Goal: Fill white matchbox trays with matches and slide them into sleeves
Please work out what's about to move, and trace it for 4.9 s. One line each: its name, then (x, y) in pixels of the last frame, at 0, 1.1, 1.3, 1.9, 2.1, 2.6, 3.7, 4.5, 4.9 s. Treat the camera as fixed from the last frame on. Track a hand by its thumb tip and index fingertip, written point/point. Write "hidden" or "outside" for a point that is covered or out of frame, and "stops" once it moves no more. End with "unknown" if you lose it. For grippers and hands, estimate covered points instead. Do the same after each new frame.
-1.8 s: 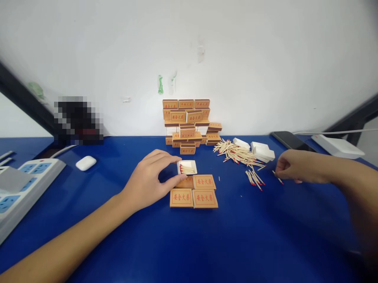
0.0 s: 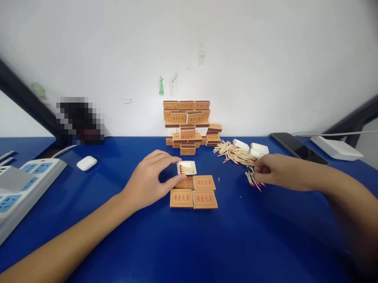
white matchbox tray: (187, 167) (187, 167) (188, 167) (192, 170) (196, 174) (198, 177) (195, 173) (189, 166) (190, 165)
small bunch of red-tipped matches: (254, 180) (249, 178) (246, 177) (225, 167) (220, 167) (200, 171) (196, 173) (190, 165) (190, 165)
left hand: (184, 175)/(183, 162) (184, 175)/(184, 162) (184, 176)/(184, 163) (190, 180)/(188, 165) (193, 184)/(192, 167) (196, 187)/(195, 170) (193, 182)/(192, 167) (187, 174)/(185, 163) (187, 173)/(185, 162)
right hand: (254, 178)/(263, 180) (249, 183)/(256, 182) (249, 182)/(253, 181) (221, 172)/(235, 177) (213, 162)/(224, 173) (198, 164)/(202, 171) (199, 174)/(198, 173) (195, 204)/(199, 202) (197, 187)/(199, 191)

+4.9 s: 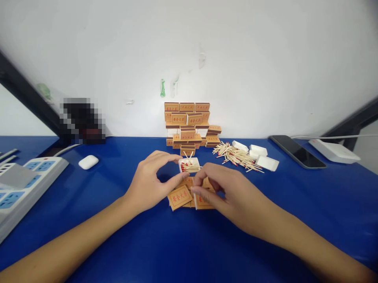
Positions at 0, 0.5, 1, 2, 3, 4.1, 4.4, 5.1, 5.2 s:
white matchbox tray: (190, 165) (195, 172) (192, 169) (194, 171) (195, 176) (196, 175) (196, 175) (200, 181) (201, 182)
small bunch of red-tipped matches: (190, 165) (195, 172) (192, 169) (195, 172) (195, 177) (196, 177) (196, 176) (200, 183) (200, 185)
left hand: (187, 173)/(185, 162) (192, 182)/(192, 167) (191, 179)/(190, 164) (192, 182)/(191, 165) (194, 185)/(194, 169) (194, 185)/(194, 169) (193, 183)/(193, 168) (199, 192)/(197, 173) (200, 194)/(199, 175)
right hand: (196, 186)/(198, 190) (202, 167)/(202, 168) (204, 168)/(200, 166) (209, 171)/(208, 174) (202, 180)/(198, 181) (213, 172)/(209, 174) (214, 174)/(212, 177) (202, 177)/(196, 171) (202, 179)/(195, 172)

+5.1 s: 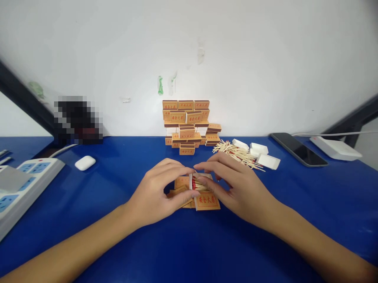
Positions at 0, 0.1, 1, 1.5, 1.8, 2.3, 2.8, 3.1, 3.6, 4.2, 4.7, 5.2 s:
white matchbox tray: (200, 182) (200, 183) (199, 177) (198, 177) (199, 181) (198, 182) (198, 181) (198, 181) (198, 180) (198, 179) (192, 168) (192, 168)
small bunch of red-tipped matches: (200, 185) (200, 186) (200, 179) (199, 180) (199, 184) (200, 184) (199, 183) (199, 183) (198, 183) (199, 180) (192, 171) (192, 170)
left hand: (199, 193)/(197, 174) (200, 195)/(198, 176) (196, 188)/(195, 169) (196, 188)/(195, 169) (198, 193)/(199, 173) (198, 193)/(198, 173) (198, 193)/(198, 173) (197, 192)/(198, 173) (196, 191)/(197, 172) (196, 189)/(195, 171) (188, 177)/(186, 163) (188, 177)/(187, 164)
right hand: (202, 179)/(195, 172) (202, 180)/(195, 173) (205, 171)/(206, 174) (214, 175)/(207, 177) (214, 180)/(206, 183) (210, 180)/(207, 185) (209, 176)/(207, 182) (209, 178)/(203, 181) (210, 182)/(198, 183) (211, 178)/(198, 175) (245, 154)/(242, 154) (243, 180)/(247, 182)

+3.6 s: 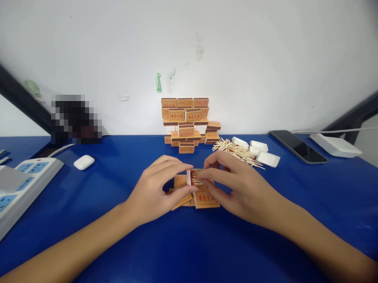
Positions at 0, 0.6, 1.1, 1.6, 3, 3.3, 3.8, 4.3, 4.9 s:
white matchbox tray: (197, 178) (197, 177) (191, 166) (191, 166) (196, 174) (199, 174) (198, 174) (197, 173) (191, 165)
small bunch of red-tipped matches: (198, 181) (198, 178) (191, 169) (191, 168) (197, 176) (199, 177) (198, 176) (198, 175) (191, 166)
red-tipped match: hidden hidden (247, 180) (243, 177) (206, 168) (199, 167) hidden hidden hidden
left hand: (196, 189)/(196, 169) (195, 187)/(194, 168) (187, 175)/(185, 161) (187, 176)/(186, 161) (194, 183)/(194, 166) (195, 183)/(194, 166) (196, 184)/(194, 165) (194, 183)/(193, 165) (186, 172)/(184, 158)
right hand: (209, 180)/(197, 181) (211, 176)/(197, 173) (244, 151)/(241, 151) (243, 177)/(246, 180) (208, 163)/(212, 164) (205, 164)/(209, 167) (201, 167)/(205, 170) (205, 166)/(205, 170) (241, 143)/(238, 146)

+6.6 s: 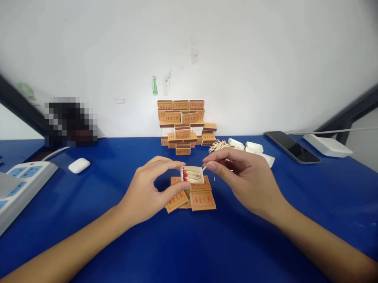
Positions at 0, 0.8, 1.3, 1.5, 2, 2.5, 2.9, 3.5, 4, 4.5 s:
white matchbox tray: (193, 175) (183, 164) (187, 170) (190, 174) (186, 171) (186, 169) (184, 162) (192, 174) (183, 163) (180, 163)
small bunch of red-tipped matches: (193, 177) (183, 164) (187, 172) (190, 176) (187, 172) (186, 170) (184, 164) (193, 177) (183, 164) (180, 163)
red-tipped match: (203, 169) (229, 171) (218, 178) (214, 181) (233, 190) (225, 176) (232, 141) (196, 173) hidden hidden
left hand: (189, 183)/(188, 167) (178, 169)/(175, 157) (184, 178)/(182, 163) (185, 182)/(185, 166) (183, 179)/(182, 164) (181, 175)/(180, 163) (180, 169)/(177, 158) (188, 184)/(189, 168) (179, 168)/(176, 158) (176, 168)/(174, 157)
right hand: (206, 162)/(204, 165) (225, 163)/(227, 164) (218, 167)/(221, 172) (211, 170)/(210, 172) (238, 185)/(235, 184) (232, 176)/(235, 178) (234, 150)/(238, 152) (211, 176)/(211, 180) (232, 148)/(232, 153) (228, 157)/(230, 160)

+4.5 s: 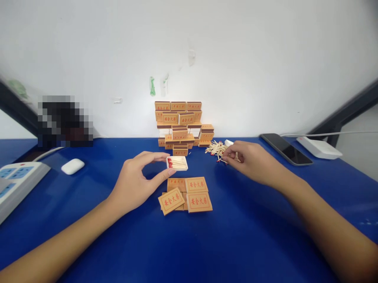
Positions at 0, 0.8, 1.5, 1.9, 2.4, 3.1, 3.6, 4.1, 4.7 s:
white matchbox tray: (177, 164) (177, 164) (188, 173) (183, 166) (173, 161) (177, 165) (177, 165) (181, 169) (191, 176)
small bunch of red-tipped matches: (177, 164) (177, 165) (188, 174) (183, 168) (173, 161) (177, 166) (177, 166) (181, 170) (191, 178)
red-tipped match: (223, 159) (223, 153) (190, 168) hidden hidden hidden hidden hidden hidden
red-tipped match: hidden hidden hidden hidden hidden hidden (228, 158) (216, 158) (194, 169)
left hand: (173, 168)/(171, 157) (173, 171)/(171, 159) (182, 181)/(180, 167) (178, 172)/(174, 161) (170, 166)/(167, 156) (173, 171)/(171, 159) (174, 171)/(172, 159) (177, 176)/(176, 162) (186, 184)/(185, 168)
right hand: (225, 158)/(226, 161) (222, 154)/(226, 159) (201, 163)/(199, 165) (215, 152)/(209, 153) (230, 154)/(222, 156) (231, 160)/(235, 164) (226, 158)/(231, 162) (213, 157)/(212, 156) (194, 170)/(194, 169)

